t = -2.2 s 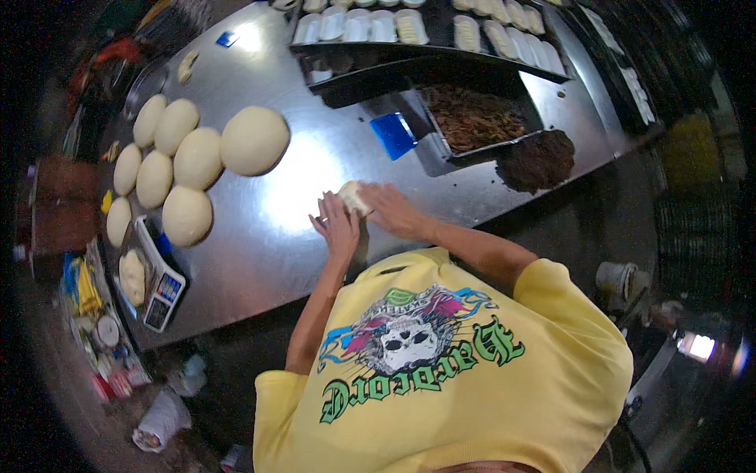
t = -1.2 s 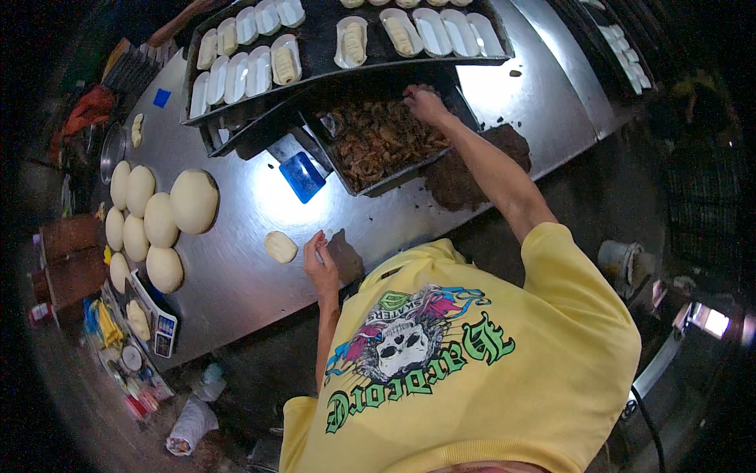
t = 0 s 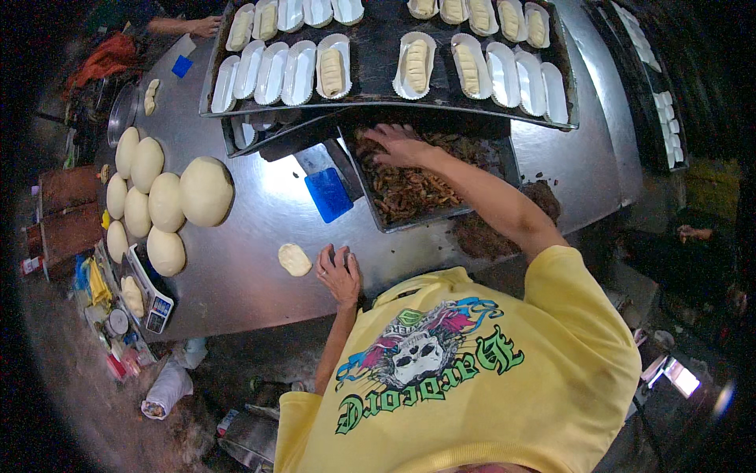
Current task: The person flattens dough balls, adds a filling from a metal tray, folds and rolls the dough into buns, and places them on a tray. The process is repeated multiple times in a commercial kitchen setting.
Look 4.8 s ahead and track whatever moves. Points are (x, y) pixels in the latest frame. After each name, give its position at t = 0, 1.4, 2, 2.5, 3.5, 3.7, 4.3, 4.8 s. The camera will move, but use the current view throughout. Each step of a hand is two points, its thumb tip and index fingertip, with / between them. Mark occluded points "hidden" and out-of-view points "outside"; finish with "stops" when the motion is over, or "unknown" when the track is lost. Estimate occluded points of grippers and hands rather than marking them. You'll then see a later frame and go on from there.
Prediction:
right hand: (374, 160)/(368, 137) (400, 177)/(400, 166) (444, 160)/(436, 159) (454, 167)/(454, 162) (475, 174)/(473, 170) (472, 144)/(471, 137) (393, 177)/(381, 150) (461, 154)/(460, 142)

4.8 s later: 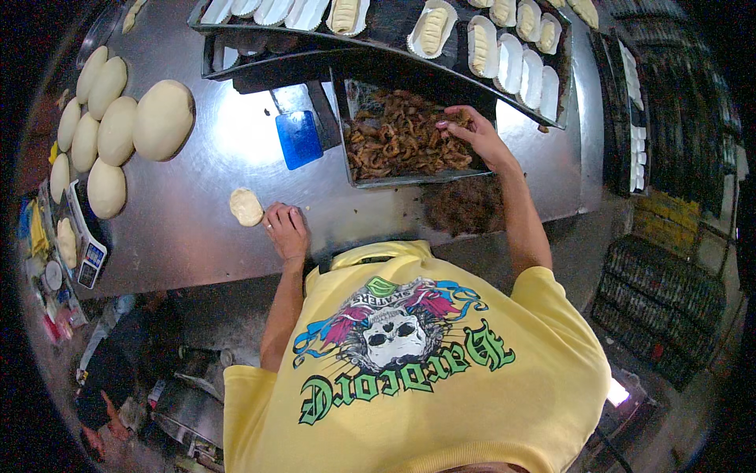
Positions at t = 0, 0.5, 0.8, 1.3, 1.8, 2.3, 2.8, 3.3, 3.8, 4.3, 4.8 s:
strips of brown filling: hidden hidden hidden (351, 163) (250, 209) stops
left hand: (293, 211)/(289, 208) (292, 209)/(286, 206) (294, 207)/(288, 204) (304, 208)/(301, 203) (246, 221)/(233, 207) (258, 213)/(252, 201) (250, 207)/(242, 195) (249, 186)/(220, 171) (227, 181)/(211, 170) (217, 196)/(220, 183) (256, 204)/(258, 191)
right hand: (447, 125)/(446, 114) (417, 144)/(435, 125) (423, 133)/(427, 126) (356, 170)/(345, 162) (262, 209)/(253, 200) (266, 202)/(261, 196) (267, 198)/(271, 188) (256, 185)/(265, 167) (255, 163)/(262, 157) (471, 215)/(472, 215) (491, 201)/(502, 192)

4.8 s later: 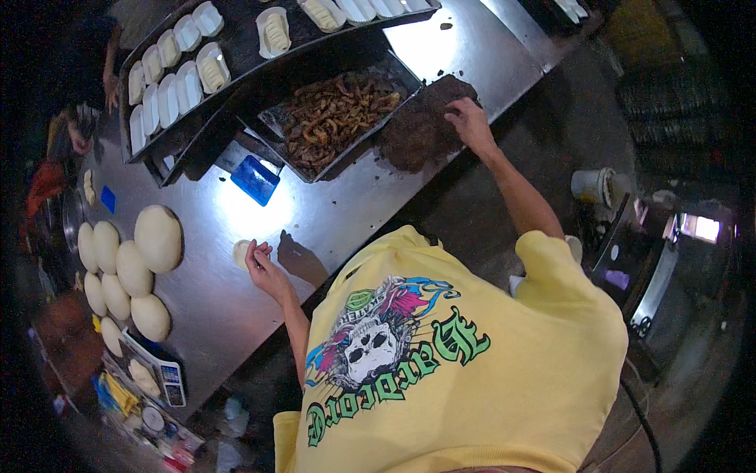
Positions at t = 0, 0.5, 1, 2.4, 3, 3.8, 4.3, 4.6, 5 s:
small piece of dough: (243, 253) (243, 253) (243, 253) (245, 260) (251, 258) (251, 256) (251, 252) (252, 253) (258, 248)
small lump of dark brown paste: hidden hidden (455, 103) (258, 258) (266, 260) (269, 255) (266, 255) hidden hidden
left hand: (257, 251)/(254, 241) (250, 279)/(248, 270) (240, 290)/(237, 281) (263, 263)/(252, 256) (275, 263)/(261, 255) (283, 264)/(260, 255) (276, 258)/(261, 253) (272, 255)/(263, 252) (268, 252)/(246, 251)
right hand: (449, 116)/(453, 102) (431, 97)/(442, 89) (447, 105)/(450, 96) (258, 258)/(253, 252) (274, 258)/(263, 254) (282, 254)/(263, 250) (276, 257)/(261, 252) (269, 251)/(265, 247) (267, 245)/(267, 231)

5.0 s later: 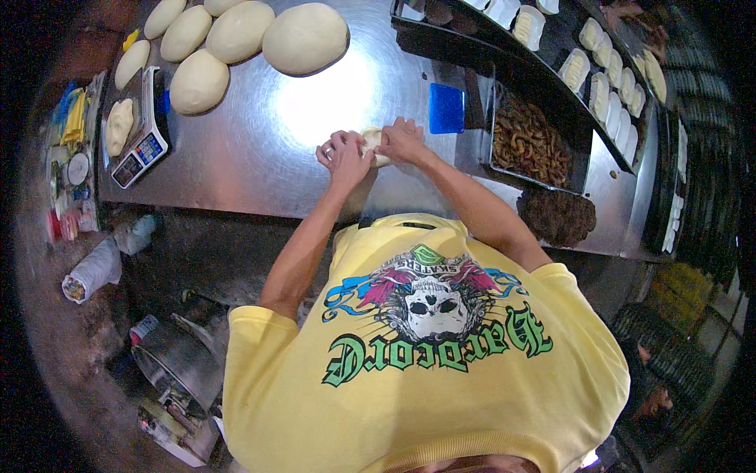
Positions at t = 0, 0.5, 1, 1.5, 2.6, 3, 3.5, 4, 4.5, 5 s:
left hand: (371, 157)/(353, 135) (368, 153)/(330, 113) (369, 141)/(330, 108) (357, 128)/(325, 105) (370, 158)/(367, 149) (367, 144)/(344, 112) (365, 131)/(336, 97) (349, 125)/(321, 100) (363, 141)/(352, 128) (363, 147)/(358, 127)
right hand: (376, 152)/(386, 142) (378, 146)/(392, 119) (379, 139)/(390, 115) (375, 128)/(387, 108) (378, 160)/(376, 151) (374, 140)/(388, 125) (373, 130)/(386, 109) (381, 115)/(390, 104) (374, 138)/(383, 129) (376, 149)/(374, 136)

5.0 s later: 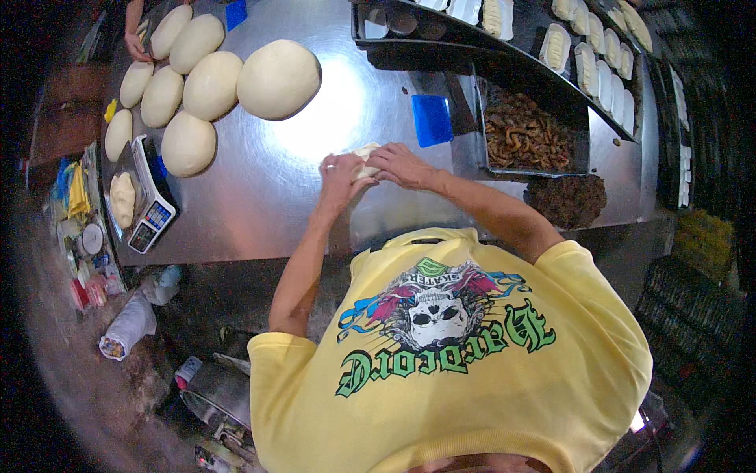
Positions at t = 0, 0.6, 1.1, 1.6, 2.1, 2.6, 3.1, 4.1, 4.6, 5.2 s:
small piece of dough: (366, 167) (365, 162) (363, 161) (359, 152) (362, 138) (366, 141) (362, 144) (363, 144) (360, 145) (376, 187)
blue plastic dough scraper: (432, 119) (432, 119) (432, 119) (432, 119) (432, 136) (369, 136) (342, 144) (348, 143) (428, 115) (433, 122)
left hand: (363, 172)/(354, 154) (355, 157)/(315, 130) (347, 158)/(331, 142) (350, 137)/(342, 136) (361, 134)/(353, 132) (373, 153)/(358, 126) (349, 161)/(331, 134) (348, 158)/(345, 142) (320, 166)/(314, 148) (321, 167)/(322, 154)
right hand: (376, 173)/(371, 160) (369, 151)/(378, 132) (374, 150)/(376, 139) (368, 133)/(374, 126) (424, 149)/(455, 118) (381, 146)/(395, 109) (360, 158)/(367, 121) (365, 155)/(371, 119) (411, 128)/(412, 110) (373, 187)/(376, 175)

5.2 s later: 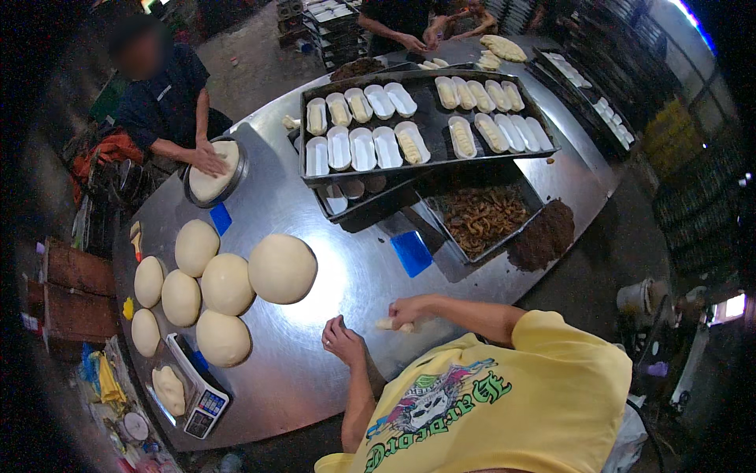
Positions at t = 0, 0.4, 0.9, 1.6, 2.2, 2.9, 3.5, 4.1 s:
small piece of dough: (396, 324) (391, 123) (386, 148) stops
left hand: (344, 328)/(340, 318) (346, 327)/(342, 316) (345, 325)/(341, 315) (461, 299)/(457, 275) (426, 319)/(403, 308) (435, 323)/(412, 309) (430, 309)/(416, 299) (536, 288)/(529, 283)
right hand: (393, 324)/(391, 315) (385, 137)/(396, 121) (395, 303)/(393, 295) (428, 277)/(412, 278) (500, 236)/(493, 240) (435, 331)/(429, 331) (547, 314)/(538, 309) (584, 289)/(577, 288)

